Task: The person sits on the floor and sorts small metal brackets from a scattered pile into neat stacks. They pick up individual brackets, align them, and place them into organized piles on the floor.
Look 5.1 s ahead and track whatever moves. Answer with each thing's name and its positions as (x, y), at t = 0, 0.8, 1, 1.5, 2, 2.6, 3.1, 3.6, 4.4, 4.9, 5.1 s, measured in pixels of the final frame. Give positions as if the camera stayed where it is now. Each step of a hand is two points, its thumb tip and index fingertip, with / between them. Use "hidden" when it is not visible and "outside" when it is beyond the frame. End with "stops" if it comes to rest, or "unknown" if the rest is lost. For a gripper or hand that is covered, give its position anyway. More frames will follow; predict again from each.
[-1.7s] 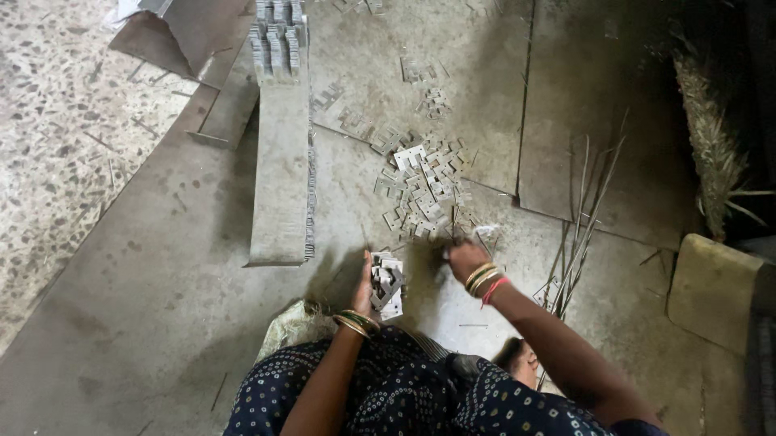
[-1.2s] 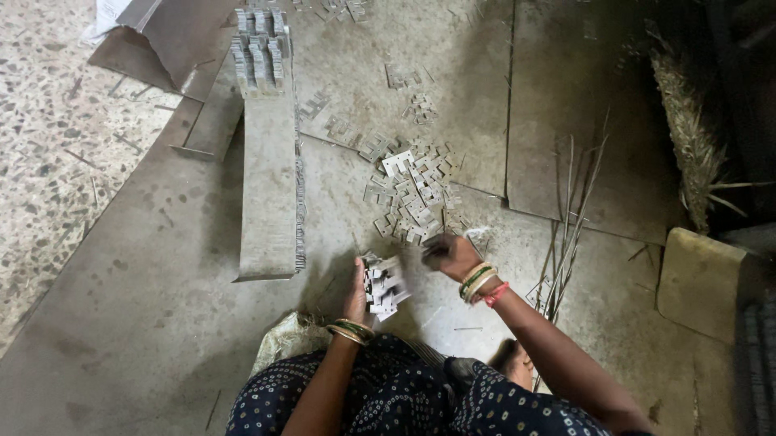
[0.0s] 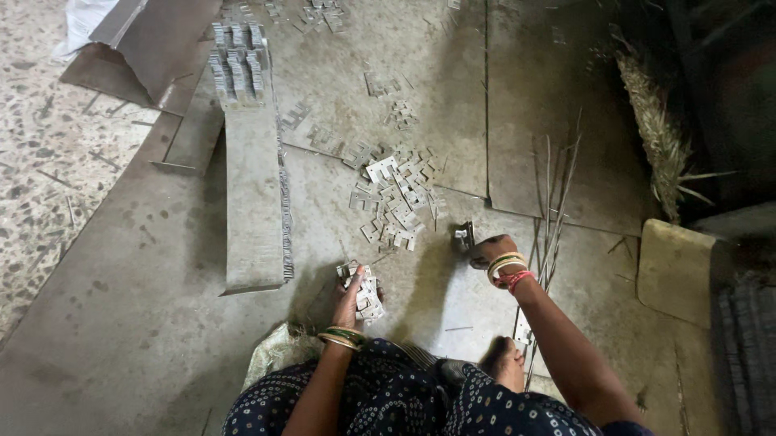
left hand: (360, 269)/(368, 275) (376, 278)/(370, 272) (374, 276)/(369, 272) (358, 264)/(367, 267) (345, 263)/(368, 271) (333, 264)/(362, 270) (339, 267)/(367, 270) (328, 267)/(352, 266) (362, 273)/(365, 267) (310, 273)/(335, 269) (306, 272)/(334, 265)
right hand: (466, 253)/(471, 250) (446, 251)/(453, 246) (445, 244)/(453, 236) (449, 242)/(453, 232) (405, 267)/(404, 256) (394, 257)/(392, 245) (389, 267)/(380, 254) (387, 266)/(385, 254) (411, 240)/(405, 231) (385, 237)/(371, 222) (380, 235)/(366, 220)

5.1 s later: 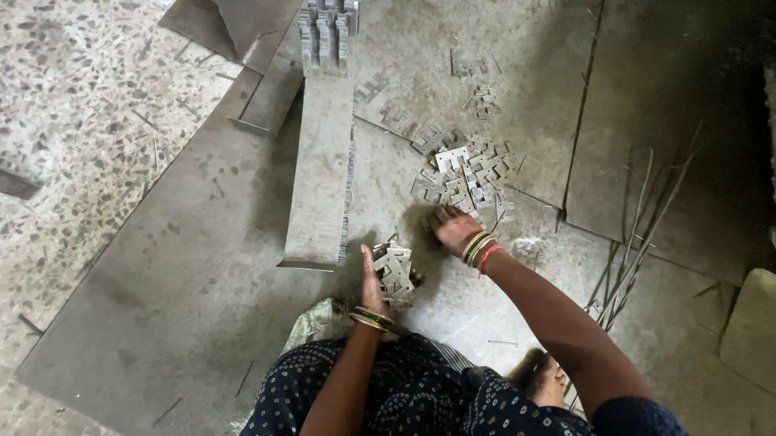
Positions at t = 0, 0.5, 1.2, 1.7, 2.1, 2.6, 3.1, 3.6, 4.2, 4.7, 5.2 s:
stack of E-shaped metal brackets: (394, 270) (399, 278) (404, 282) (405, 280) (406, 283) (411, 281) (406, 279) (409, 278) (413, 280) (405, 277) (405, 278)
left hand: (356, 249)/(382, 245) (374, 247)/(402, 256) (387, 250)/(410, 264) (401, 257)/(415, 265) (399, 263)/(414, 263) (407, 263)/(414, 261) (398, 254)/(415, 259) (411, 259)/(420, 260) (418, 267)/(426, 267) (410, 262)/(419, 264) (408, 261)/(416, 263)
right hand: (436, 227)/(425, 208) (447, 227)/(455, 218) (436, 258)/(433, 242) (466, 235)/(461, 226) (494, 196)/(487, 156) (490, 227)/(478, 195) (486, 246)/(472, 219) (487, 259)/(477, 236) (469, 235)/(478, 221) (463, 234)/(474, 224) (432, 269)/(442, 254)

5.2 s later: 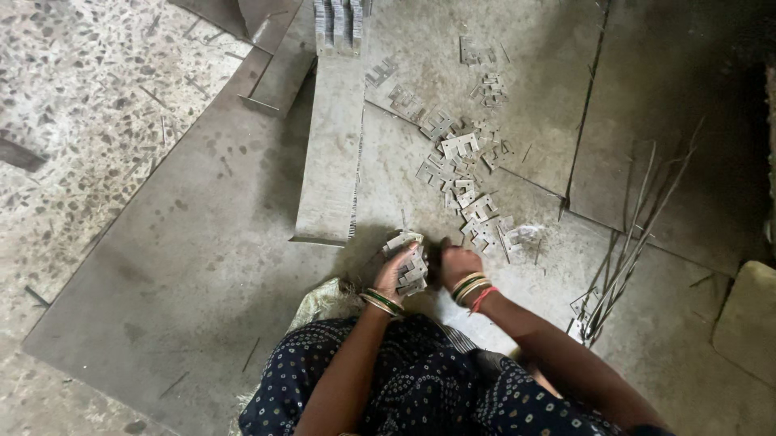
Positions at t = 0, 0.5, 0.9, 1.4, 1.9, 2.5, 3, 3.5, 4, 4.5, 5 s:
stack of E-shaped metal brackets: (409, 264) (412, 265) (414, 265) (414, 265) (413, 265) (415, 267) (415, 269) (414, 263) (419, 261) (417, 253) (422, 253)
left hand: (412, 247)/(420, 249) (408, 242)/(419, 244) (418, 253)/(426, 253) (410, 246)/(422, 251) (410, 245)/(423, 251) (418, 247)/(427, 248) (419, 248)/(430, 248) (417, 244)/(427, 247) (418, 234)/(431, 236) (419, 236)/(428, 233) (423, 233)/(435, 230)
right hand: (435, 255)/(445, 241) (453, 252)/(456, 238) (479, 233)/(488, 216) (480, 224)/(476, 208) (481, 217)/(473, 212) (490, 232)/(481, 229) (504, 231)/(514, 225) (496, 227)/(504, 222) (465, 228)/(465, 228) (469, 208)/(467, 199) (456, 245)/(461, 237)

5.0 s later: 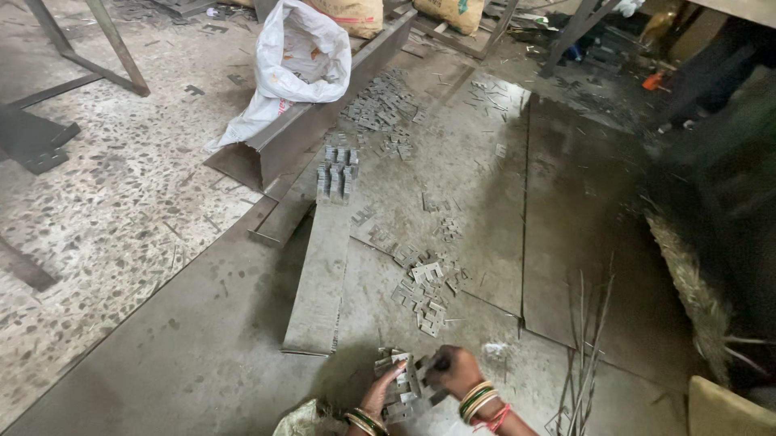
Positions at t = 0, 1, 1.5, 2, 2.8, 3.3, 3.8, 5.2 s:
stack of E-shaped metal brackets: (399, 383) (400, 388) (402, 380) (397, 382) (350, 292) (340, 312) (340, 308) (322, 310)
left hand: (400, 361)/(411, 359) (400, 370)/(408, 367) (404, 361)/(405, 353) (388, 350)/(396, 347) (338, 312)/(347, 274) (329, 337)/(332, 293) (338, 332)/(324, 286) (279, 265)/(306, 255)
right hand: (431, 373)/(436, 365) (427, 383)/(420, 376) (422, 384)/(420, 367) (411, 384)/(407, 371) (369, 321)/(377, 299) (331, 344)/(346, 276) (336, 344)/(345, 274) (315, 341)/(347, 272)

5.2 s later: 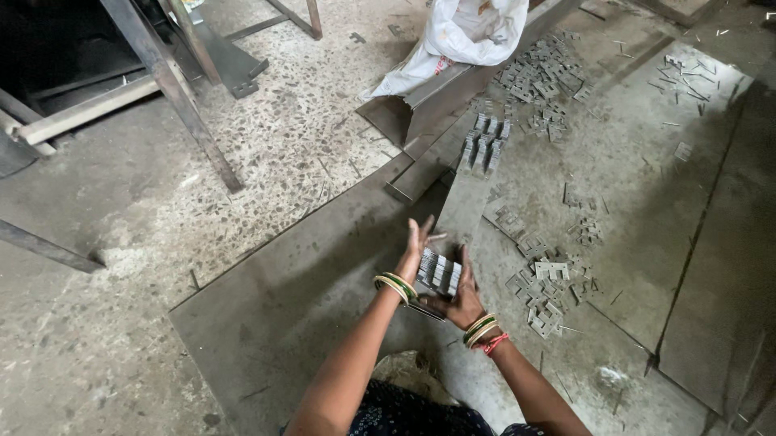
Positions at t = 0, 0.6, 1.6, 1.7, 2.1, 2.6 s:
stack of E-shaped metal brackets: (439, 274) (448, 273) (476, 186) (468, 188) (473, 196) (473, 196)
left hand: (411, 222)/(433, 217) (429, 227)/(437, 225) (464, 273)/(439, 239) (457, 252)/(435, 228) (449, 136)/(447, 134) (456, 130)/(467, 139)
right hand: (425, 299)/(470, 244) (434, 302)/(469, 245) (460, 208)/(476, 164) (462, 206)/(493, 161) (496, 172)/(525, 163) (504, 169)/(521, 158)

